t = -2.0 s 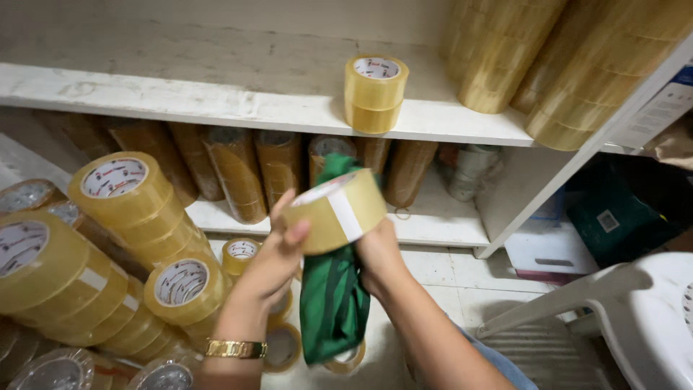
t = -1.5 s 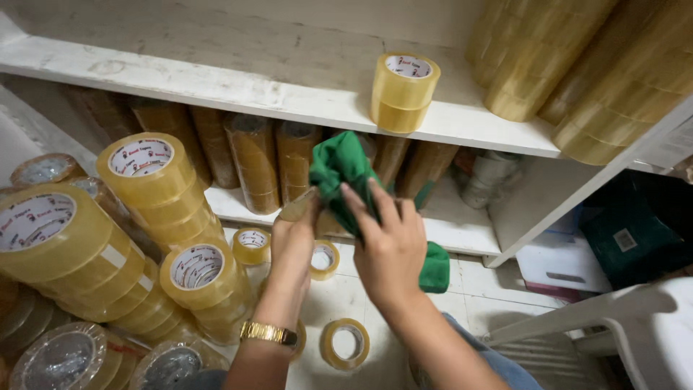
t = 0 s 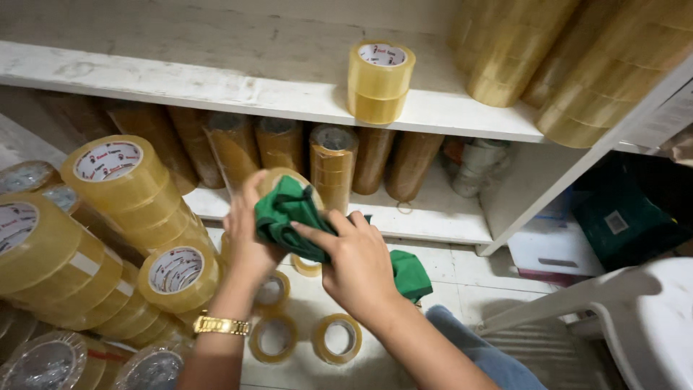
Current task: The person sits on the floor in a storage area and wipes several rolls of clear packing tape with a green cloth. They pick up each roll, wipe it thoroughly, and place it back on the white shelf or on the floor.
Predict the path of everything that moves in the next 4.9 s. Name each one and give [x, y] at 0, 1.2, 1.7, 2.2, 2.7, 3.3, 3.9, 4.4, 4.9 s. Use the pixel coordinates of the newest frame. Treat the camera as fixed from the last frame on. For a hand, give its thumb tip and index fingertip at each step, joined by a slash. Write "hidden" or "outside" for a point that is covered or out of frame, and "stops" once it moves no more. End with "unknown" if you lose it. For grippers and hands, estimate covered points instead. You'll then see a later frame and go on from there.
green cloth: [295, 217] [287, 223] [282, 219] [331, 185] [339, 191] [334, 195] [295, 203] [312, 203] [346, 185]
clear packing tape roll: [284, 190] [269, 189] [300, 202] [315, 226] [313, 224] [273, 203] [278, 239] [292, 238] [307, 224]
left hand: [304, 245]/[269, 182] [288, 227]/[251, 183] [308, 253]/[289, 205] [314, 253]/[305, 196] [331, 269]/[294, 191] [274, 195]/[260, 207] [261, 196]/[289, 195] [271, 191]/[295, 202] [286, 196]/[301, 204]
right hand: [334, 264]/[301, 235] [321, 270]/[291, 237] [323, 267]/[290, 229] [349, 239]/[332, 194] [350, 240]/[342, 202] [342, 235]/[337, 204] [330, 258]/[306, 216] [343, 252]/[311, 204] [360, 233]/[347, 192]

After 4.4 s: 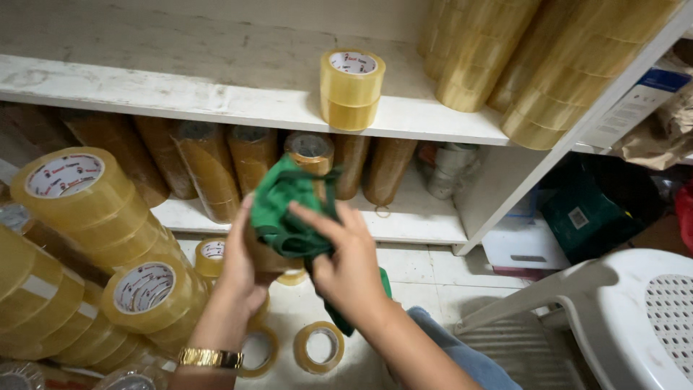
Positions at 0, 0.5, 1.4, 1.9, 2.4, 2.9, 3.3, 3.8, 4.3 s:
green cloth: [290, 211] [325, 192] [281, 220] [318, 202] [326, 215] [267, 246] [343, 204] [345, 188] [283, 214]
clear packing tape roll: [271, 247] [286, 232] [256, 238] [284, 237] [279, 229] [249, 209] [288, 233] [296, 240] [279, 263]
left hand: [248, 201]/[274, 210] [264, 205]/[280, 212] [232, 190]/[254, 206] [279, 203]/[282, 216] [245, 200]/[276, 213] [219, 202]/[264, 208] [278, 205]/[286, 219] [307, 232]/[289, 213] [290, 243]/[281, 224]
right hand: [323, 259]/[290, 212] [340, 240]/[327, 200] [313, 268]/[290, 236] [329, 231]/[318, 213] [336, 240]/[329, 211] [317, 281]/[279, 257] [364, 230]/[344, 198] [358, 218]/[346, 183] [333, 255]/[293, 221]

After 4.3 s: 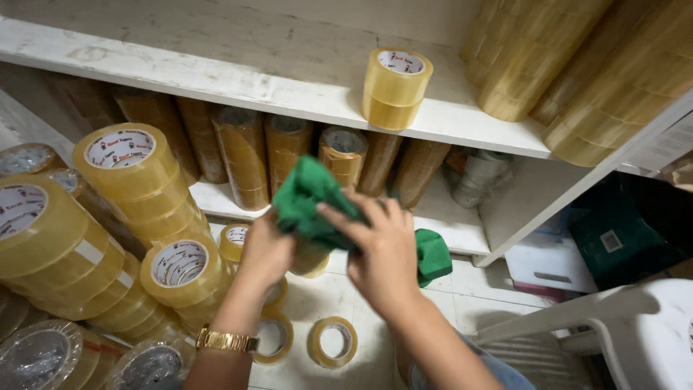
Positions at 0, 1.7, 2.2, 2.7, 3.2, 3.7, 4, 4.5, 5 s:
green cloth: [317, 206] hidden hidden [354, 230] [418, 233] [459, 265] [430, 252] [390, 201] [352, 171]
clear packing tape roll: [307, 253] [401, 42] stops
clear packing tape roll: [332, 342] [332, 342] [332, 342] [332, 342] [332, 342] [333, 337] [333, 325] [331, 202] [313, 217]
left hand: [321, 235]/[312, 215] [411, 93]/[369, 16] [418, 79]/[400, 8] [341, 101]/[312, 86] [333, 372]/[327, 349] [326, 368]/[334, 370] [334, 348]/[338, 346] [301, 178]/[307, 195] [268, 189]/[289, 224]

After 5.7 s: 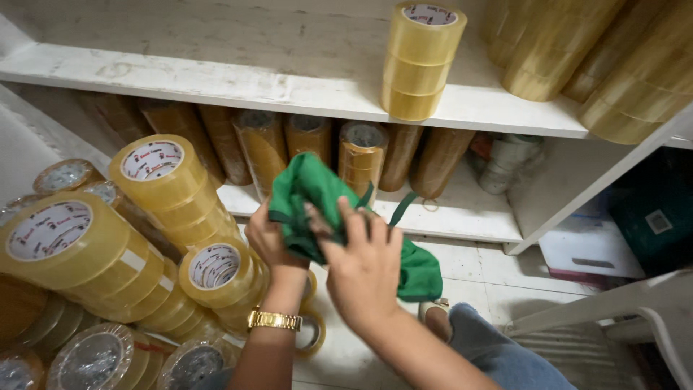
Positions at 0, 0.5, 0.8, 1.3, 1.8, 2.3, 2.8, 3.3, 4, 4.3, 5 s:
green cloth: [314, 206] [315, 205] [366, 174] [372, 170] [351, 178] [374, 243] [378, 178] [356, 172] [330, 182] [314, 202] [349, 179]
clear packing tape roll: [336, 219] [332, 219] [330, 218] [334, 214] [322, 221] [327, 214] [340, 220] [316, 212] [302, 221] [304, 218] [310, 212]
left hand: [295, 206]/[291, 222] [289, 205]/[298, 225] [271, 187]/[311, 221] [276, 187]/[312, 219] [281, 191]/[304, 218] [262, 190]/[292, 225] [302, 205]/[324, 207] [266, 192]/[299, 216] [273, 191]/[292, 202] [274, 197]/[286, 209] [274, 198]/[288, 209]
right hand: [333, 242]/[309, 214] [337, 250]/[318, 238] [375, 239]/[370, 191] [384, 232]/[379, 209] [368, 244]/[348, 202] [370, 233]/[369, 212] [389, 234]/[387, 207] [366, 237]/[357, 193] [359, 240]/[329, 201] [340, 248]/[313, 232] [360, 241]/[352, 201]

